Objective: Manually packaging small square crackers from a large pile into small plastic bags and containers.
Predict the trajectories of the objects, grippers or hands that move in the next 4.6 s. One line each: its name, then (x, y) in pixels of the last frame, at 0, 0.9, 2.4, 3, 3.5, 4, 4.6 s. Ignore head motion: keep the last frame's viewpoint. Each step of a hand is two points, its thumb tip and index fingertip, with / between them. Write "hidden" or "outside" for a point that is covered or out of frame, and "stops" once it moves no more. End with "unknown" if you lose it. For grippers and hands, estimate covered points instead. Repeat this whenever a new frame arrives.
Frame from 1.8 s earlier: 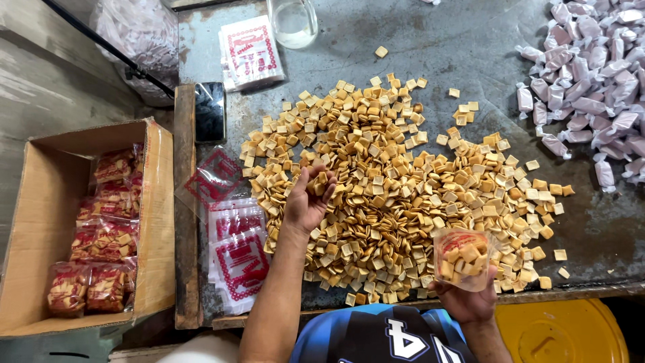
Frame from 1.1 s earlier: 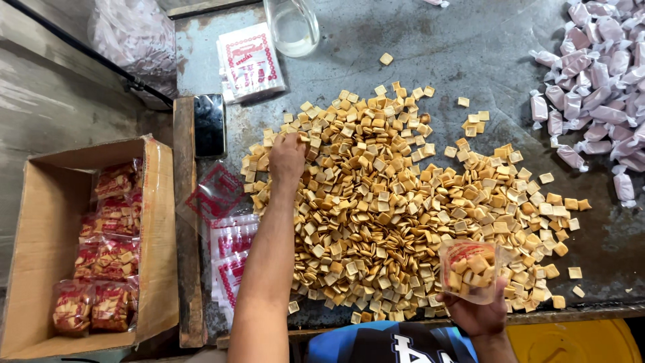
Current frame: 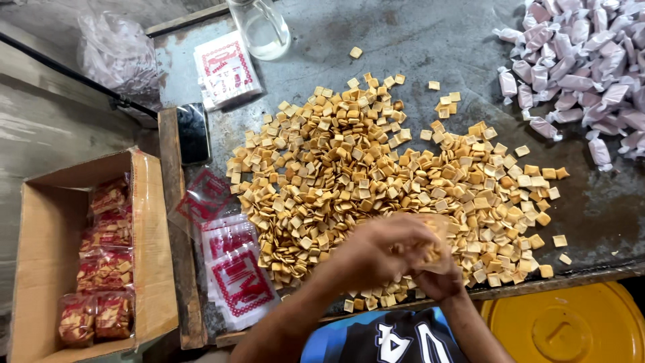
handful of square crackers: hidden hidden (311, 130) (307, 126) (317, 123) (321, 102) (309, 135)
left hand: (411, 246)/(426, 238) (304, 134)/(295, 122) (313, 127)/(316, 124) (313, 122)/(313, 122) (320, 124)/(321, 123) (324, 96)/(318, 97) (305, 118)/(316, 122)
right hand: (448, 240)/(421, 225) (453, 245)/(428, 223) (463, 246)/(437, 231) (462, 246)/(436, 232) (466, 246)/(437, 232) (469, 248)/(439, 233) (466, 243)/(435, 227)

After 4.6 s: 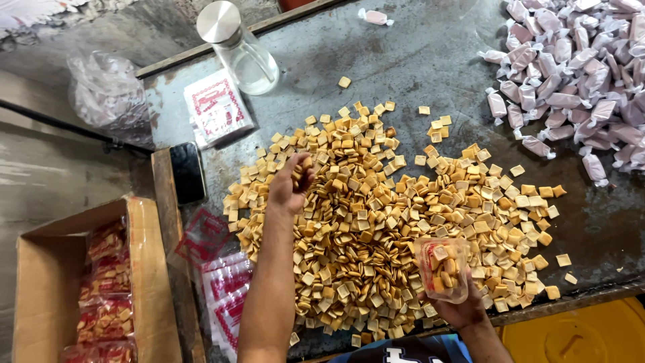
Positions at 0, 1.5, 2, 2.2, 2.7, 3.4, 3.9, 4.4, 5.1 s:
red-printed plastic bag filled with crackers: (442, 268) (428, 292) (418, 263) (412, 257) (415, 271) (408, 266) (416, 259) (419, 254) (427, 259)
handful of square crackers: hidden hidden hidden hidden hidden hidden (350, 144) (328, 161) (342, 148)
left hand: (296, 155)/(308, 157) (424, 268)/(436, 275) (386, 252)/(397, 239) (421, 284)/(418, 259) (398, 260)/(413, 266) (405, 296)/(397, 283) (358, 147)/(348, 152) (335, 163)/(331, 158) (344, 148)/(342, 146)
right hand: (468, 272)/(436, 254) (472, 287)/(416, 262) (422, 283)/(412, 255) (417, 282)/(408, 256) (422, 284)/(413, 264) (396, 292)/(394, 274) (408, 278)/(404, 256) (413, 275)/(407, 254) (418, 279)/(413, 254)

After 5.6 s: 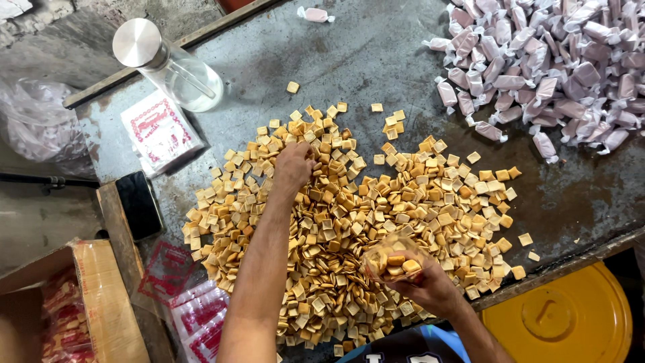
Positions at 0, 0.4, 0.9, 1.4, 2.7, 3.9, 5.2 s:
red-printed plastic bag filled with crackers: (393, 261) (392, 260) (392, 261) (388, 261) (384, 266) (386, 269) (385, 281)
handful of square crackers: (310, 154) (282, 151) (291, 161) (271, 167) (279, 185) (311, 177) hidden
left hand: (316, 161)/(311, 156) (279, 142)/(283, 138) (291, 157)/(292, 167) (267, 156)/(270, 152) (275, 167)/(282, 169) (324, 177)/(313, 184) (350, 280)/(356, 284)
right hand: (388, 285)/(382, 259) (388, 284)/(383, 257) (387, 285)/(381, 258) (386, 287)/(380, 263) (383, 292)/(378, 271) (385, 296)/(380, 273) (379, 311)/(382, 284)

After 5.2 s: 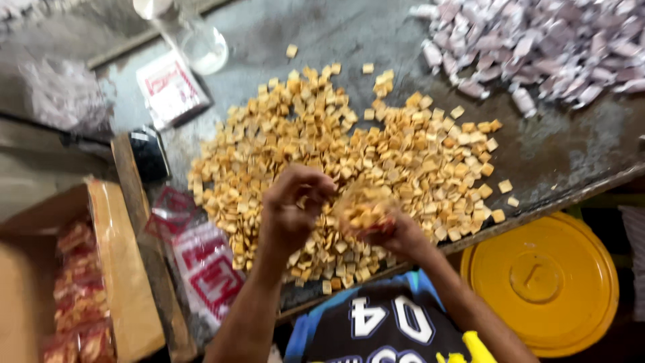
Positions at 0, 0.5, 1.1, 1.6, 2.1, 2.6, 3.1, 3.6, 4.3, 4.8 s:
red-printed plastic bag filled with crackers: (366, 214) (386, 218) (369, 238) (352, 246) (368, 236) (365, 261) (354, 258) (258, 256) (64, 282) (100, 264)
left hand: (329, 193)/(333, 192) (322, 262)/(324, 259) (336, 258)/(335, 230) (335, 233)/(350, 232) (346, 225)/(354, 231) (349, 268)/(357, 275) (356, 264)/(354, 256) (239, 264)/(235, 242) (69, 264)/(72, 262) (90, 245)/(81, 240)
right hand: (360, 241)/(364, 217) (377, 245)/(377, 219) (368, 261)/(367, 230) (365, 256)/(357, 226) (383, 205)/(377, 215) (386, 261)/(379, 244) (359, 260)/(356, 254) (280, 240)/(279, 233) (201, 239)/(217, 238) (264, 244)/(280, 242)

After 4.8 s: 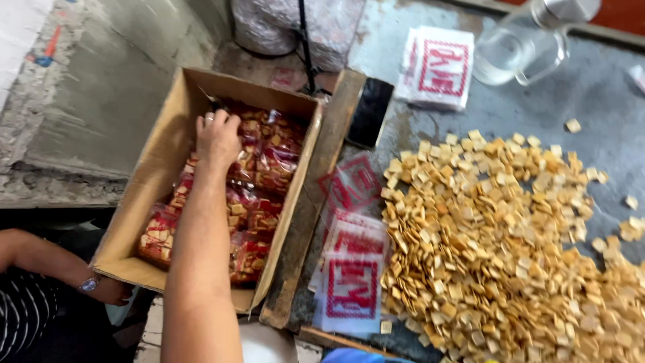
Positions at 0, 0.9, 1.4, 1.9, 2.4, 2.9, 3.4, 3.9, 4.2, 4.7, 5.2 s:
empty red-printed plastic bag: (352, 288) (348, 284) (399, 319) outside outside outside outside outside outside outside outside
large pile of square crackers: (494, 252) (494, 252) (494, 252) (494, 252) (494, 252) (499, 255) (474, 239) (483, 247) (485, 247) (485, 242) (472, 231)
left hand: (237, 135)/(235, 126) (347, 248)/(347, 244) (393, 271)/(396, 266) (505, 347)/(506, 338) outside/(515, 356) outside (475, 232)/(472, 229) (486, 245)/(487, 244) (519, 335)/(535, 339) outside (556, 298)/(560, 286)

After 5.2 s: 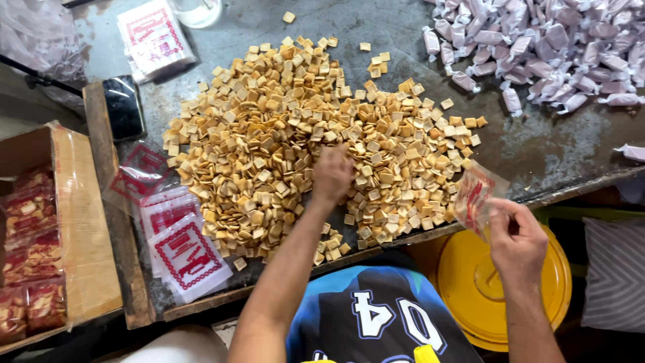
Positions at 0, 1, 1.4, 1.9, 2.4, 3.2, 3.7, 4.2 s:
empty red-printed plastic bag: (477, 199) (455, 210) (454, 222) (471, 196) (485, 173) (489, 189) (492, 185) (511, 169)
left hand: (349, 158)/(347, 148) (339, 180)/(340, 173) (337, 208)/(344, 205) (324, 170)/(324, 175) (356, 200)/(349, 195) (398, 223)/(401, 220) (429, 206)/(436, 194) (397, 184)/(391, 171)
right hand: (498, 211)/(493, 203) (457, 231)/(453, 218) (459, 243)/(460, 230) (484, 204)/(482, 193) (489, 191)/(483, 179) (494, 209)/(495, 202) (501, 208)/(502, 200) (511, 192)/(513, 184)

